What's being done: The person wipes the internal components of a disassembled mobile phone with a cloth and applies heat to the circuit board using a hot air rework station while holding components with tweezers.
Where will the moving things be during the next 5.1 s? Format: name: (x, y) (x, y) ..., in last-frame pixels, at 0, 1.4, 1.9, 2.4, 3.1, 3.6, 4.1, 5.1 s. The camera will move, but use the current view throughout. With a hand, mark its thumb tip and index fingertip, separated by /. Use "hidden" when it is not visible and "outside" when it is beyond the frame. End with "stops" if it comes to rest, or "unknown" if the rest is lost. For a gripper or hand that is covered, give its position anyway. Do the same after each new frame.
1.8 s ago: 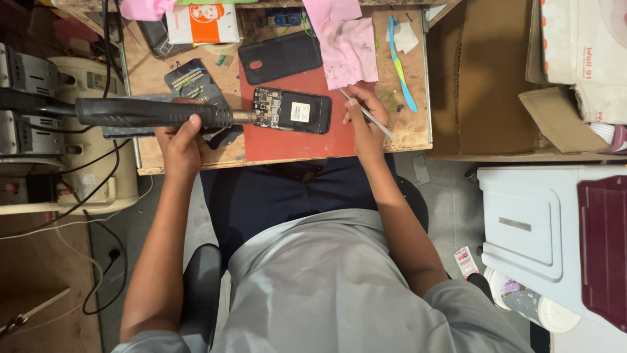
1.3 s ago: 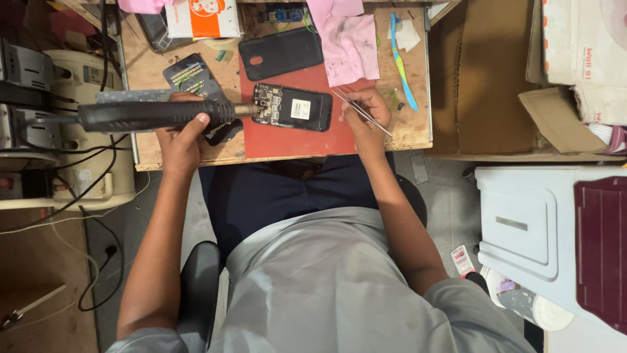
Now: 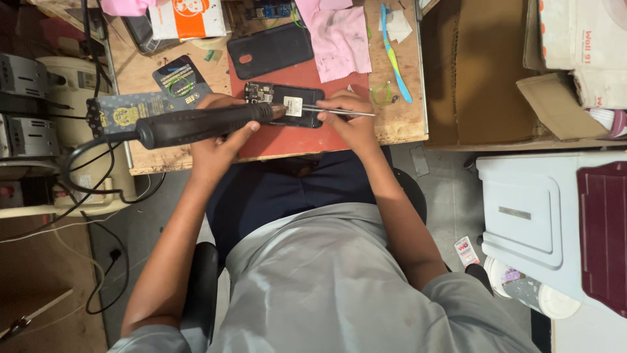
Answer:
black hot air gun: (206, 123) (153, 101) (152, 107) (171, 101) (153, 100) (154, 102) (155, 103) (129, 99)
metal tweezers: (341, 112) (319, 97) (306, 88) (304, 92) (300, 97) (300, 98) (298, 101) (337, 76)
left hand: (256, 125)/(242, 109) (211, 104)/(196, 91) (207, 105)/(189, 93) (218, 100)/(205, 90) (206, 99)/(198, 92) (204, 100)/(195, 95) (205, 102)/(196, 98) (165, 93)/(171, 98)
right hand: (318, 116)/(320, 103) (308, 100)/(308, 90) (298, 92)/(297, 84) (297, 97)/(296, 88) (290, 100)/(290, 93) (292, 99)/(291, 93) (291, 105)/(289, 96) (337, 80)/(337, 71)

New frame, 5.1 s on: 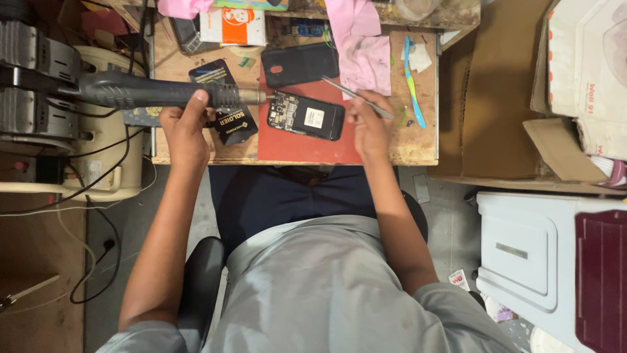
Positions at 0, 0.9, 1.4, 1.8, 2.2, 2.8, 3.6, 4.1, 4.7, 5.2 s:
black hot air gun: (168, 93) (172, 94) (186, 105) (171, 110) (125, 60) (209, 81) (203, 77) (199, 75) (170, 61) (174, 55)
metal tweezers: (359, 98) (355, 103) (350, 109) (348, 110) (354, 111) (351, 108) (349, 111) stops
left hand: (203, 92)/(206, 97) (210, 100)/(212, 103) (236, 107)/(223, 96) (235, 110)/(218, 99) (187, 66)/(166, 57) (260, 99)/(244, 82) (252, 95)/(234, 78) (248, 92)/(229, 77) (228, 86)/(212, 72) (229, 84)/(219, 75)
right hand: (358, 101)/(359, 93) (348, 103)/(351, 92) (344, 114)/(347, 103) (345, 115)/(347, 104) (346, 114)/(347, 105) (347, 113)/(345, 106) (348, 116)/(346, 108) stops

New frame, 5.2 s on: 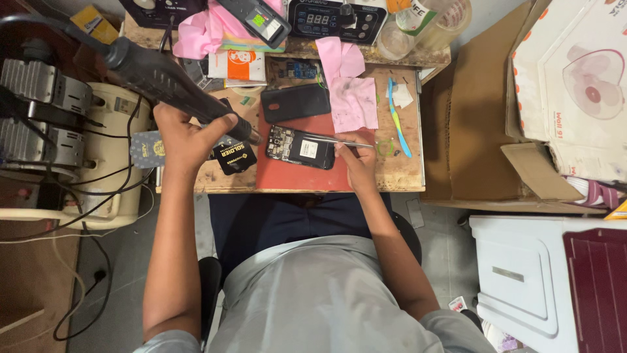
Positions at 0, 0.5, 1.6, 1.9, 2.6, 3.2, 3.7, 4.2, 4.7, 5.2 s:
black hot air gun: (181, 91) (191, 100) (238, 112) (233, 111) (183, 93) (184, 96) (183, 96) (185, 97) (186, 102) (192, 105)
metal tweezers: (340, 142) (344, 139) (356, 132) (356, 132) (341, 141) (323, 139) (320, 138) (320, 136) stops
left hand: (230, 116)/(221, 108) (238, 116)/(224, 105) (275, 129)/(260, 115) (272, 128)/(256, 119) (233, 114)/(223, 105) (233, 115)/(220, 107) (230, 116)/(217, 104) (231, 115)/(218, 106) (232, 119)/(218, 109) (234, 122)/(222, 111)
right hand: (339, 146)/(337, 138) (342, 141)/(341, 133) (356, 136)/(357, 126) (356, 136)/(356, 126) (337, 144)/(337, 135) (320, 142)/(320, 135) stops

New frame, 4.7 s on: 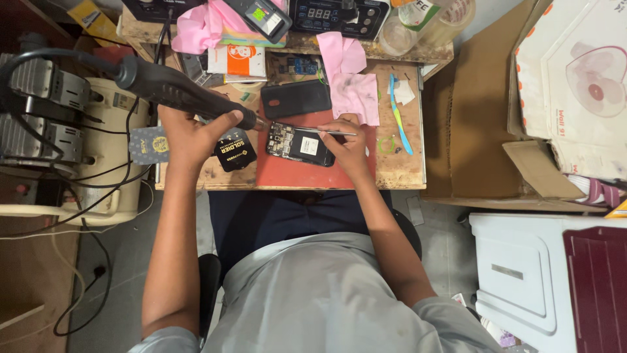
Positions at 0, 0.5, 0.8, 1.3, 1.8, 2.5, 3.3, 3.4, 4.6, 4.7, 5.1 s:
black hot air gun: (190, 96) (196, 98) (195, 93) (170, 88) (165, 104) (201, 101) (202, 99) (186, 95) (265, 142) (259, 138) (230, 126)
metal tweezers: (325, 131) (328, 130) (329, 127) (332, 123) (334, 122) (339, 121) (340, 119) (341, 120) (381, 132) (386, 135) (367, 147)
left hand: (236, 114)/(222, 103) (238, 116)/(225, 105) (237, 117)/(228, 110) (231, 113)/(216, 100) (235, 123)/(216, 115) (246, 125)/(235, 109) (243, 124)/(234, 112) (231, 121)/(224, 111) (300, 153)/(297, 131) (297, 154)/(293, 133) (275, 146)/(269, 122)
right hand: (321, 134)/(320, 128) (323, 135)/(322, 127) (324, 132)/(325, 123) (329, 127)/(329, 119) (331, 127)/(330, 120) (338, 126)/(336, 119) (339, 124)/(338, 117) (339, 124)/(339, 117) (381, 133)/(381, 128) (387, 137)/(388, 133) (365, 149)/(365, 145)

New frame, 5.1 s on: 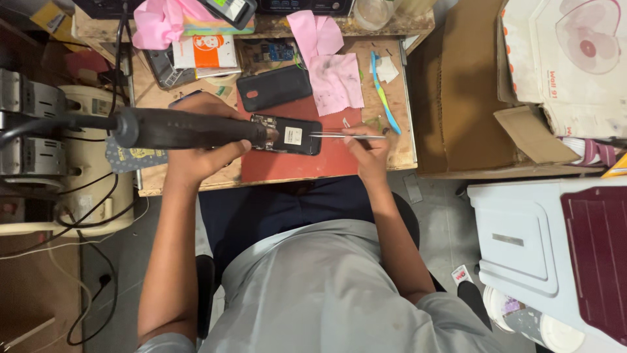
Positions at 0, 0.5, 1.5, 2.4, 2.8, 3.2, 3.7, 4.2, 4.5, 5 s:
black hot air gun: (194, 130) (155, 117) (163, 116) (144, 113) (137, 113) (140, 108) (138, 113) (141, 114) (155, 116) (174, 114)
metal tweezers: (349, 135) (311, 150) (326, 148) (318, 121) (322, 124) (334, 128) (318, 136) (324, 125) stops
left hand: (245, 146)/(236, 122) (215, 142)/(204, 123) (213, 139)/(203, 122) (200, 137)/(188, 122) (195, 134)/(185, 117) (195, 132)/(186, 118) (195, 132)/(185, 116) (198, 135)/(186, 119) (207, 136)/(193, 116) (222, 125)/(204, 108)
right hand: (347, 138)/(347, 134) (313, 153)/(311, 146) (318, 150)/(316, 140) (304, 160)/(320, 140) (305, 162)/(322, 141) (308, 155)/(330, 137) (302, 163)/(316, 144) (303, 160)/(320, 135) stops

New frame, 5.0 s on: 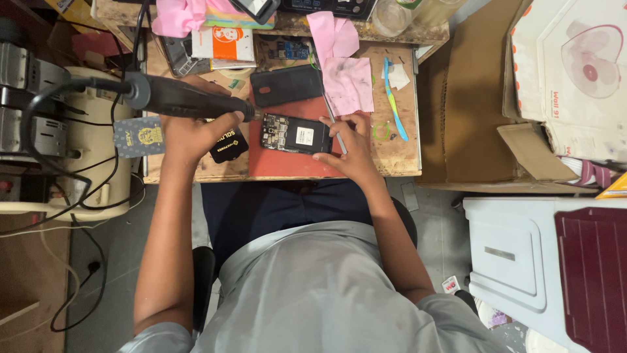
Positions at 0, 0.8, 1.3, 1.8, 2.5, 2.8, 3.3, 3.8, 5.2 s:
black hot air gun: (192, 101) (203, 90) (202, 89) (190, 85) stops
metal tweezers: (335, 125) (335, 125) (335, 126) (332, 113) (311, 117) (308, 118) stops
left hand: (238, 116)/(222, 97) (245, 103)/(230, 99) (245, 103)/(228, 101) (235, 98)/(220, 97) stops
right hand: (315, 158)/(334, 138) (315, 158)/(333, 138) (315, 157)/(334, 137) (350, 115)/(332, 106) (304, 119)/(304, 114) (303, 120)/(303, 117) stops

